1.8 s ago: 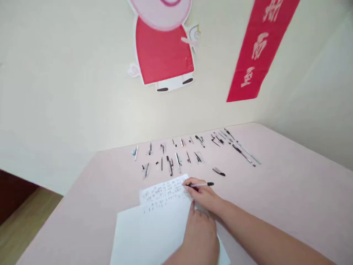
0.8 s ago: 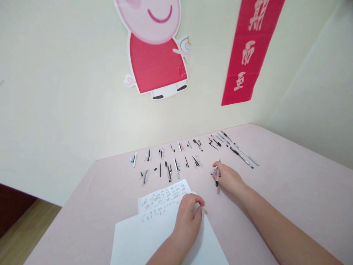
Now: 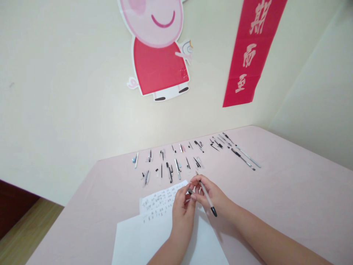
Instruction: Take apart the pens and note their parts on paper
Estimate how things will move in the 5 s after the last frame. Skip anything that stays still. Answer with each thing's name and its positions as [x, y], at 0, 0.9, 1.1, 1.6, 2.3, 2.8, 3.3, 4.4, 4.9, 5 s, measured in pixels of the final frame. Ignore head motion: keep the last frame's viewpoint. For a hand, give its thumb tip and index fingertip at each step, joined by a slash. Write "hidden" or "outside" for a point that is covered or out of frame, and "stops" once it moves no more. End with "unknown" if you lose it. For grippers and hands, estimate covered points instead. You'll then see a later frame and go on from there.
clear pen with black grip and end: [206, 195] [218, 185] [215, 186] [203, 183] [199, 185] [199, 184] [198, 180] [201, 182] [209, 170] [216, 161]
clear pen cap with black clip: [190, 192] [191, 195] [193, 196] [193, 200] [192, 202] [191, 201] [192, 195] [190, 189] [198, 168] [208, 155]
left hand: [193, 196]/[192, 185] [191, 196]/[194, 190] [192, 198]/[195, 191] [197, 201]/[200, 193] [197, 200]/[200, 192] [196, 200]/[197, 188] [196, 198]/[186, 182] [184, 190]/[189, 201] [190, 193]/[193, 193] [196, 197]/[200, 200]
right hand: [193, 196]/[192, 185] [205, 181]/[197, 187] [201, 185]/[194, 185] [197, 186]/[200, 187] [198, 180]/[197, 188] [198, 180]/[195, 185] [195, 188]/[193, 190] [206, 179]/[201, 170] [210, 170]/[208, 171] [221, 164]/[218, 164]

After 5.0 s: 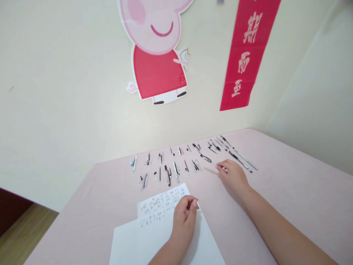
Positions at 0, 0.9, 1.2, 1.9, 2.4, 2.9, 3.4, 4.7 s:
clear pen with black grip and end: [214, 163] [235, 163] [234, 162] [236, 165] stops
clear pen cap with black clip: [206, 158] [229, 157] stops
left hand: [194, 201]/[198, 203] [210, 222]/[214, 222] [209, 222]/[214, 221] [209, 223]/[213, 222] stops
right hand: [218, 166]/[216, 167] [237, 165]/[237, 165] [238, 165]/[237, 166] [204, 181]/[205, 186] [204, 182]/[205, 186] [204, 181]/[205, 186] [206, 174]/[206, 179] [212, 151]/[210, 151]

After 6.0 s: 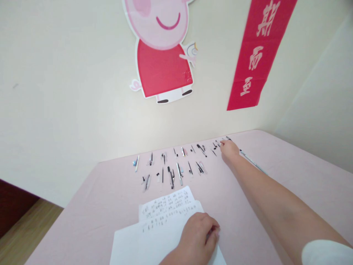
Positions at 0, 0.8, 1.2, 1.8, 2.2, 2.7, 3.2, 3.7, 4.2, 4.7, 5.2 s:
clear pen barrel with black grip: hidden hidden hidden hidden hidden hidden hidden hidden [220, 175] [222, 173] [222, 166]
left hand: [214, 233]/[219, 231] [213, 234]/[219, 230] [214, 234]/[220, 230] [213, 234]/[219, 230] [214, 233]/[220, 231] [213, 234]/[220, 232] [213, 233]/[220, 231] [214, 234]/[220, 233] [214, 235]/[220, 232] [215, 233]/[221, 233] [211, 223]/[216, 224]
right hand: [222, 144]/[220, 143] [216, 149]/[214, 150] [216, 150]/[215, 151] [219, 150]/[212, 145] [218, 151]/[214, 150] [221, 157]/[218, 156] [224, 163]/[221, 165] [219, 177]/[211, 174] [224, 172]/[216, 169] [223, 175]/[222, 170] [227, 173]/[223, 168]

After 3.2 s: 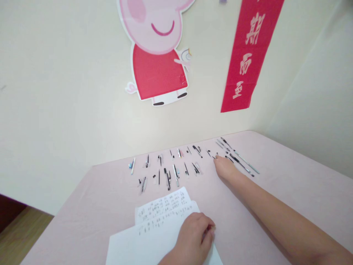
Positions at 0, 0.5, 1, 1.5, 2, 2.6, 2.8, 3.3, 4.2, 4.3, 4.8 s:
clear pen barrel with black grip: hidden hidden [215, 175] [216, 173] [217, 166] [182, 199] [183, 199] [186, 202] [187, 205] [188, 205] [189, 207]
left hand: [209, 232]/[215, 229] [209, 232]/[215, 231] [209, 233]/[215, 231] [210, 232]/[216, 232] [206, 222]/[211, 222] unknown
right hand: [218, 163]/[216, 165] [214, 177]/[207, 174] [219, 172]/[211, 169] [218, 175]/[217, 170] [221, 173]/[218, 168] [194, 204]/[191, 194] [195, 204]/[192, 198] [214, 176]/[214, 178] [219, 179]/[222, 181] stops

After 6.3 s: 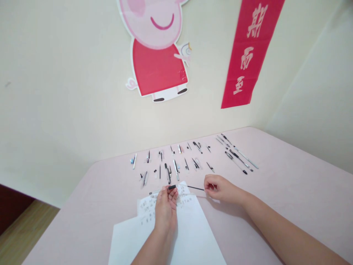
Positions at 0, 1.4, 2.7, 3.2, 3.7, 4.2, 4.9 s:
clear pen barrel with black grip: [167, 189] [174, 189] stops
thin black ink refill: [196, 188] [193, 189] [189, 188] stops
small pen tip cone: hidden hidden hidden hidden [215, 169] [214, 169] [208, 176]
left hand: [167, 187]/[169, 187] [180, 187]/[183, 187] [178, 186]/[181, 186] stops
right hand: [209, 191]/[208, 193] [199, 188]/[200, 193] [213, 175]/[210, 177] [215, 172]/[209, 165] [214, 171]/[213, 169] [214, 171]/[212, 170] [209, 179]/[206, 179]

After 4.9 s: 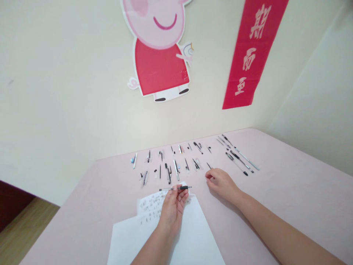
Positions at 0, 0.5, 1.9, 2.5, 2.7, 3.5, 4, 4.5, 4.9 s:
small pen tip cone: [208, 177] [196, 186] [196, 189] stops
left hand: [178, 186]/[180, 187] [178, 186]/[181, 186] [182, 187]/[184, 185] [183, 188]/[185, 185] [183, 188]/[185, 185] [185, 189]/[187, 186] stops
right hand: [210, 179]/[206, 179] [199, 189]/[198, 186] [199, 190]/[197, 191] [198, 189]/[196, 190] [197, 188]/[197, 189] [197, 188]/[197, 192] [197, 188]/[198, 192] stops

